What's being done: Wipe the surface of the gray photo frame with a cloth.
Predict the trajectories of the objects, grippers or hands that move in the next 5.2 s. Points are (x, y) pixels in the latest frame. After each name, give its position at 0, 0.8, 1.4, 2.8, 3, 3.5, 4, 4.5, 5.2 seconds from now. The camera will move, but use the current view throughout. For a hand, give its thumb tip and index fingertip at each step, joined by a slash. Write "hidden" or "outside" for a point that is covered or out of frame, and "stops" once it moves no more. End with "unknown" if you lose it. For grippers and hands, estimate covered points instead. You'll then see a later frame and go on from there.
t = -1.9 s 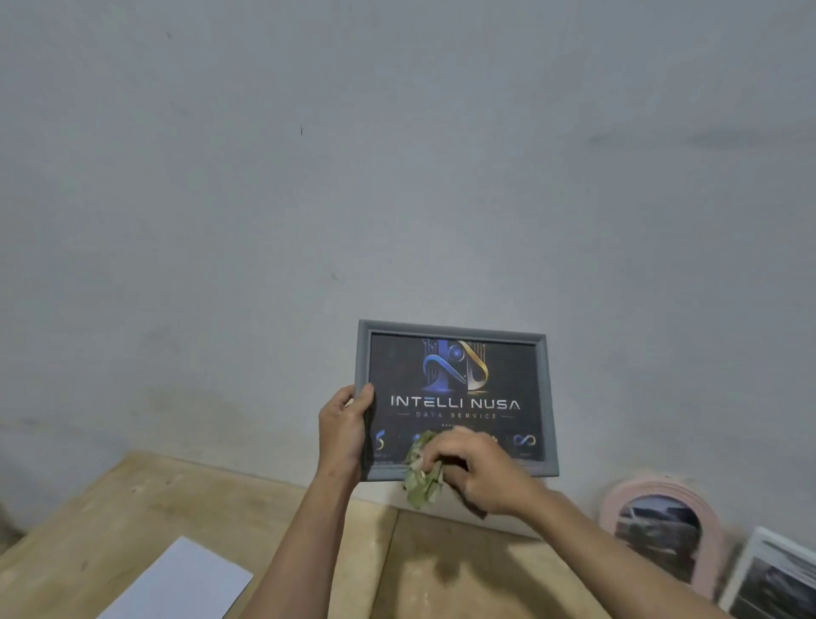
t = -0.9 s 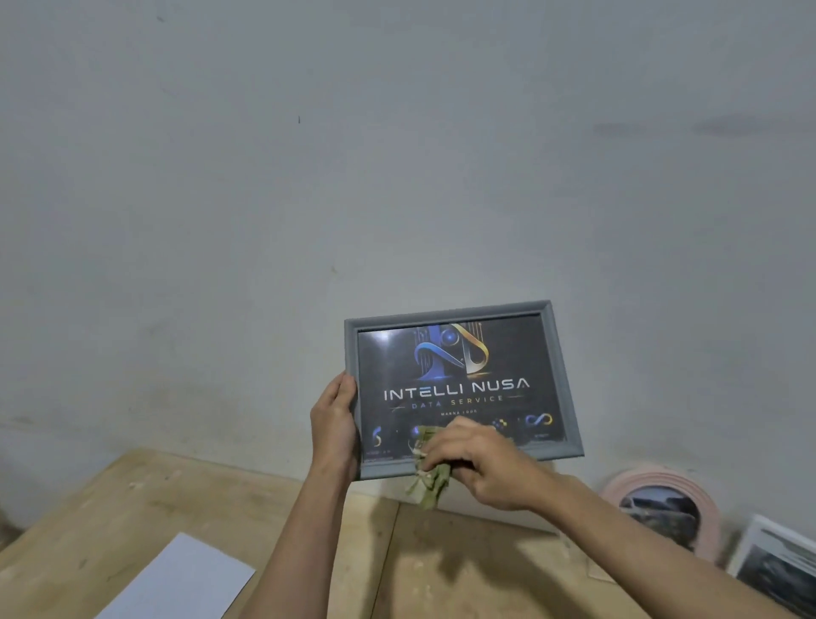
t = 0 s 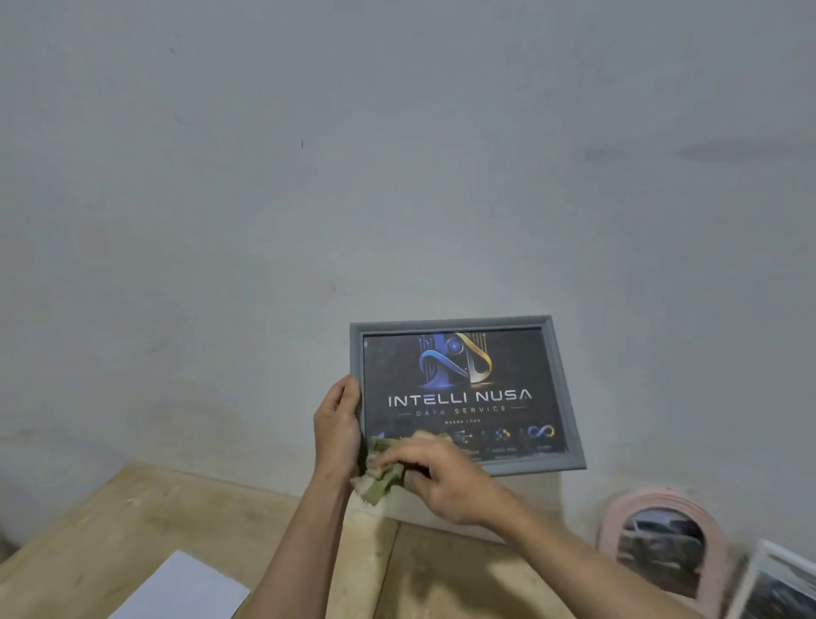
gray photo frame: (462, 396) (494, 399) (474, 403) (427, 381) (428, 375) (472, 387) (448, 400) (442, 393) (427, 374)
green striped cloth: (381, 471) (382, 348) (365, 405) (510, 429) (490, 433) (387, 327) (374, 445) (380, 427) (379, 426)
left hand: (358, 380)/(370, 377) (381, 371)/(398, 365) (365, 379)/(378, 378) (342, 373)/(341, 364) (341, 368)/(338, 360) (365, 366)/(371, 359) (353, 389)/(362, 385) (341, 371)/(360, 374) (317, 366)/(350, 376)
right hand: (403, 472)/(375, 462) (421, 382)/(386, 342) (413, 414)/(371, 395) (548, 458)/(512, 426) (516, 462)/(487, 427) (415, 351)/(399, 308) (398, 431)/(370, 418) (385, 466)/(343, 450) (361, 466)/(331, 455)

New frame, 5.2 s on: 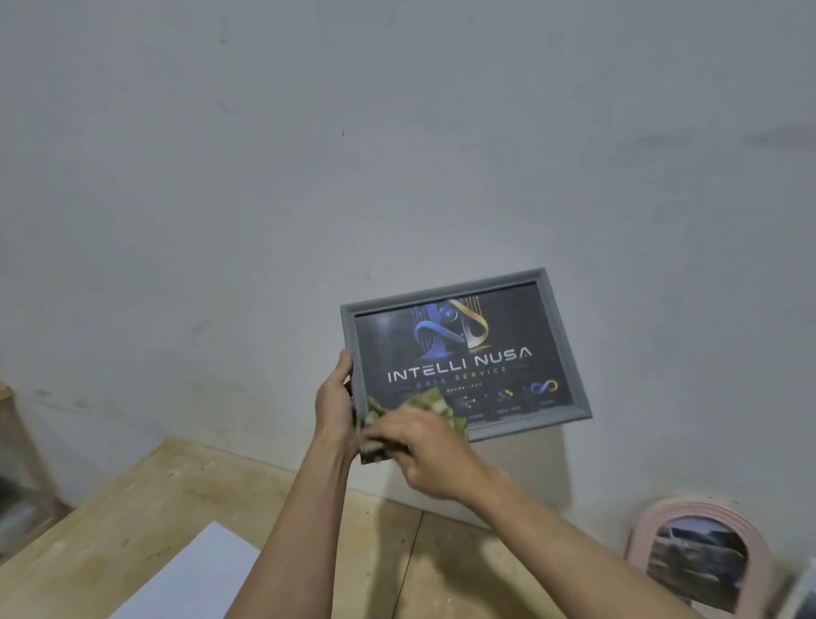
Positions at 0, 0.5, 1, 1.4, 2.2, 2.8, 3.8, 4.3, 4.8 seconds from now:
gray photo frame: (460, 364) (524, 396) (485, 396) (442, 399) (350, 446) (260, 507) (280, 534) (427, 497) (505, 504)
green striped cloth: (412, 412) (407, 327) (540, 344) (521, 446) (343, 465) (356, 469) (379, 509) stops
left hand: (352, 352)/(384, 363) (419, 359)/(423, 356) (391, 380)/(391, 366) (358, 386)/(353, 375) (266, 438)/(260, 428) (176, 512)/(173, 504) (208, 529)/(205, 522) (353, 478)/(355, 472) (437, 487)/(438, 479)
right hand: (393, 451)/(365, 437) (436, 351)/(408, 318) (576, 378)/(545, 333) (557, 465)/(524, 424) (363, 464)/(338, 439) (359, 460)/(341, 445) (364, 499)/(357, 503) (516, 514)/(510, 511) (588, 527)/(582, 519)

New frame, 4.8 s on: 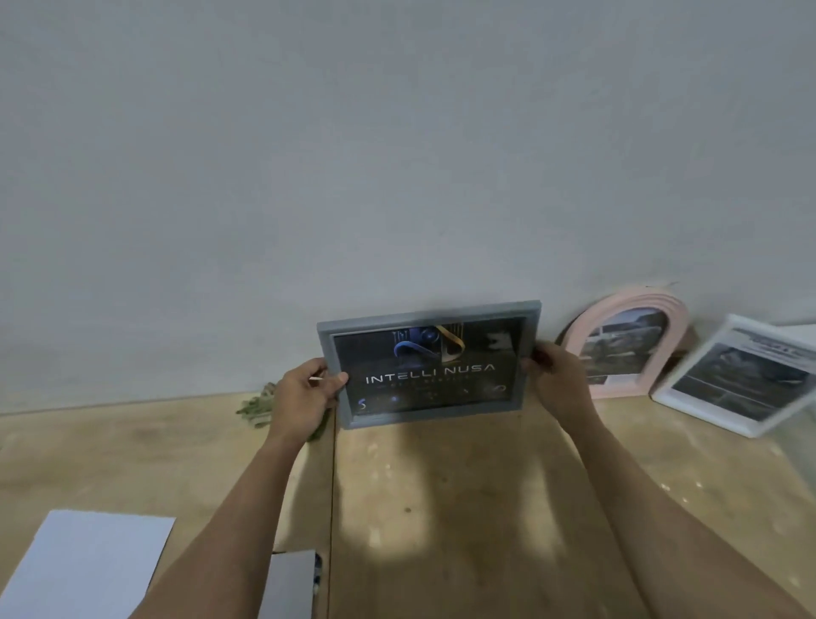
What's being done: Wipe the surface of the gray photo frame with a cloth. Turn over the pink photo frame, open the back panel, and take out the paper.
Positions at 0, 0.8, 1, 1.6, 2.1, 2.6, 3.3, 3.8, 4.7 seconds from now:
pink arched photo frame: (621, 346) (621, 346) (621, 346) (621, 346) (617, 352) (623, 378) (532, 601) outside outside
brown arched back panel: hidden hidden hidden hidden hidden hidden (535, 608) outside (455, 610)
arched car brochure paper with dashboard pictures: (621, 346) (621, 346) (621, 346) (621, 346) (617, 352) (627, 386) hidden hidden outside
left hand: (342, 377)/(342, 367) (355, 371)/(336, 358) (370, 385)/(352, 369) (559, 392)/(556, 380) (591, 340)/(582, 335) (588, 359)/(590, 359) (445, 603)/(469, 590) outside/(410, 617) outside/(366, 602)
right hand: (526, 361)/(519, 354) (528, 375)/(519, 356) (531, 388)/(534, 371) (680, 407)/(688, 385) (674, 351)/(679, 331) (698, 389)/(696, 377) (630, 616)/outside outside outside

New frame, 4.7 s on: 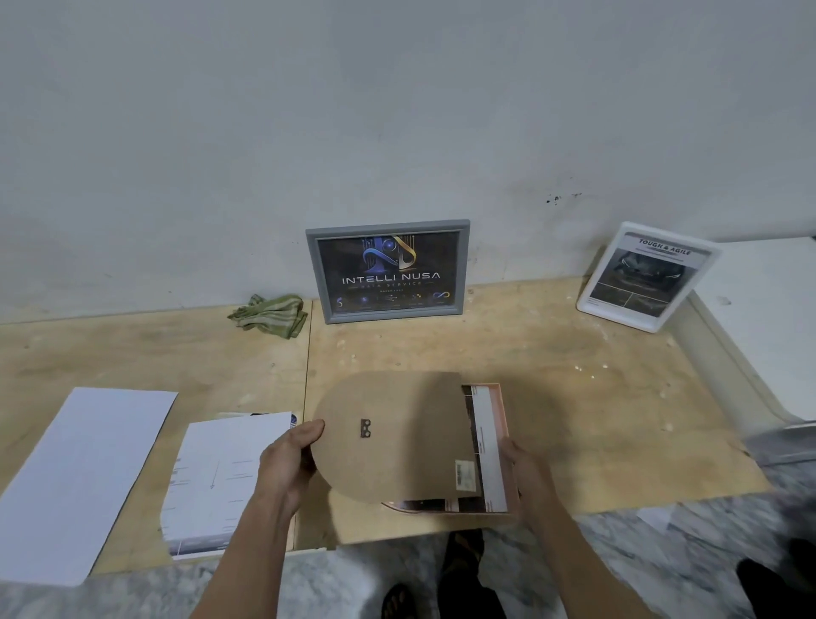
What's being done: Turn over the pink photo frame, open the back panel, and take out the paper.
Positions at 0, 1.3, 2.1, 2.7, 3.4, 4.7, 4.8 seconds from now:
pink arched photo frame: (491, 451) (434, 482) stops
brown arched back panel: (396, 437) (620, 438) stops
arched car brochure paper with dashboard pictures: (482, 449) (482, 449) (482, 449) (438, 453) (444, 442) (77, 472) (77, 473)
left hand: (323, 428)/(326, 424) (542, 435)/(551, 438) (439, 426)/(436, 428) (380, 443)/(380, 439) (379, 445)/(381, 442) outside (3, 553)/(13, 553)
right hand: (502, 439)/(489, 447) (719, 460)/(695, 448) (553, 445)/(541, 446) (495, 463)/(487, 463) (506, 436)/(499, 434) (116, 406)/(117, 402) (137, 407)/(138, 404)

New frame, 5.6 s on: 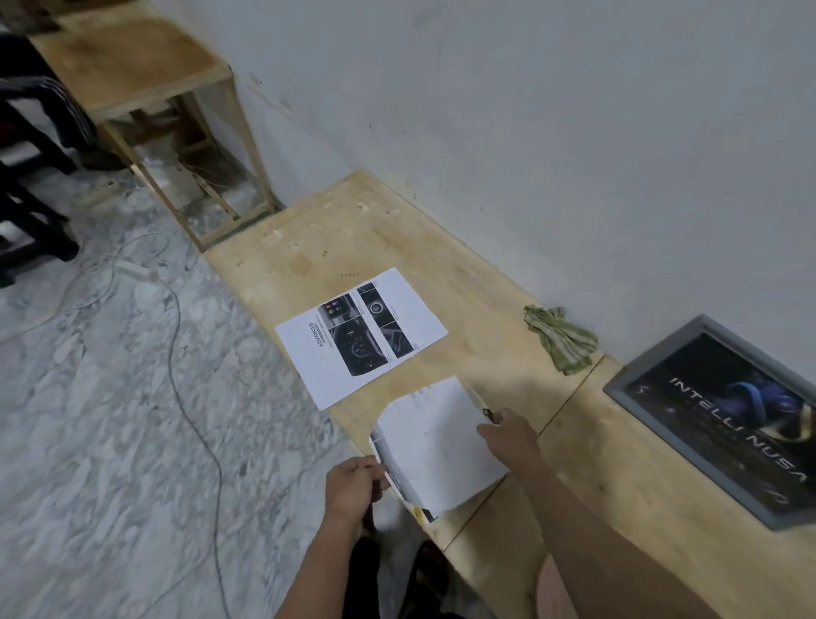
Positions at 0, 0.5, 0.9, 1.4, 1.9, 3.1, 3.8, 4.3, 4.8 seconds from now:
pink arched photo frame: (552, 593) (552, 593) (552, 593) (552, 593) (552, 593) (552, 593) (552, 593) (552, 593) outside
arched truck photo with white back: (437, 443) (530, 469) outside outside outside outside hidden hidden hidden
left hand: (379, 478)/(381, 478) (447, 463)/(452, 462) (587, 575)/(599, 581) (588, 571)/(609, 578) (619, 566)/(628, 592) outside (581, 557)/(593, 569) (570, 563)/(574, 565) (564, 588)/(567, 578)
right hand: (480, 424)/(490, 421) (594, 484)/(599, 489) outside outside outside outside outside outside outside

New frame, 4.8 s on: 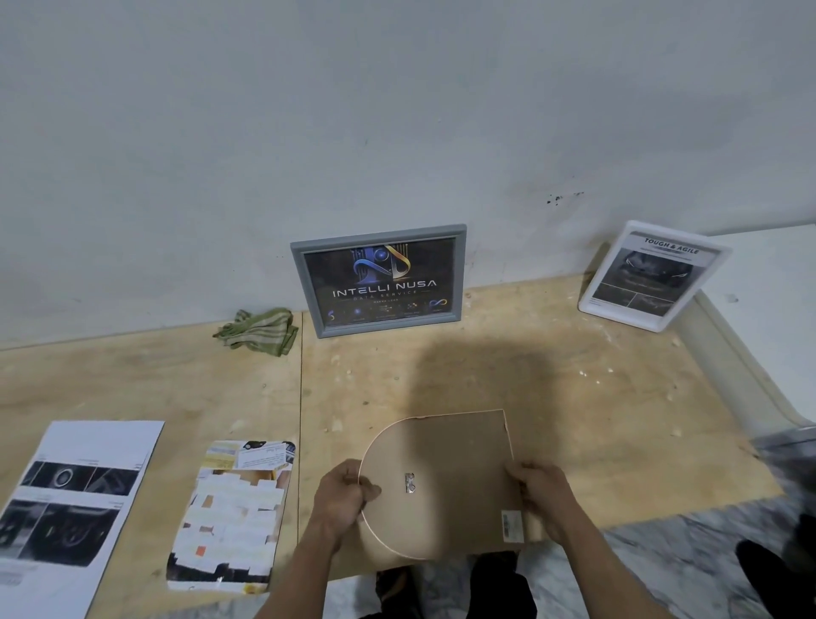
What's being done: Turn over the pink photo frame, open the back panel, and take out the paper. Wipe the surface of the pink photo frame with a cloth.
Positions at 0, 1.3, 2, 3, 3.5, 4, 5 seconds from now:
green striped cloth: (259, 331) (259, 331) (259, 331) (259, 331) (259, 331) (235, 330) (147, 401)
pink arched photo frame: (440, 485) (441, 402) (463, 400) (197, 493) (142, 428) (146, 417) (105, 427)
brown arched back panel: (440, 485) (441, 407) hidden hidden hidden hidden hidden
arched truck photo with white back: hidden hidden (473, 410) (170, 518) (116, 431) (127, 405) (61, 442)
left hand: (374, 499)/(372, 489) (367, 419)/(358, 386) (394, 458)/(411, 434) (71, 531)/(116, 528) (46, 457)/(72, 468) (66, 436)/(87, 449) outside
right hand: (507, 467)/(503, 473) (515, 386)/(513, 408) (541, 396)/(554, 353) (270, 466)/(290, 495) (220, 356)/(233, 362) (245, 336)/(238, 315) (142, 366)/(107, 333)

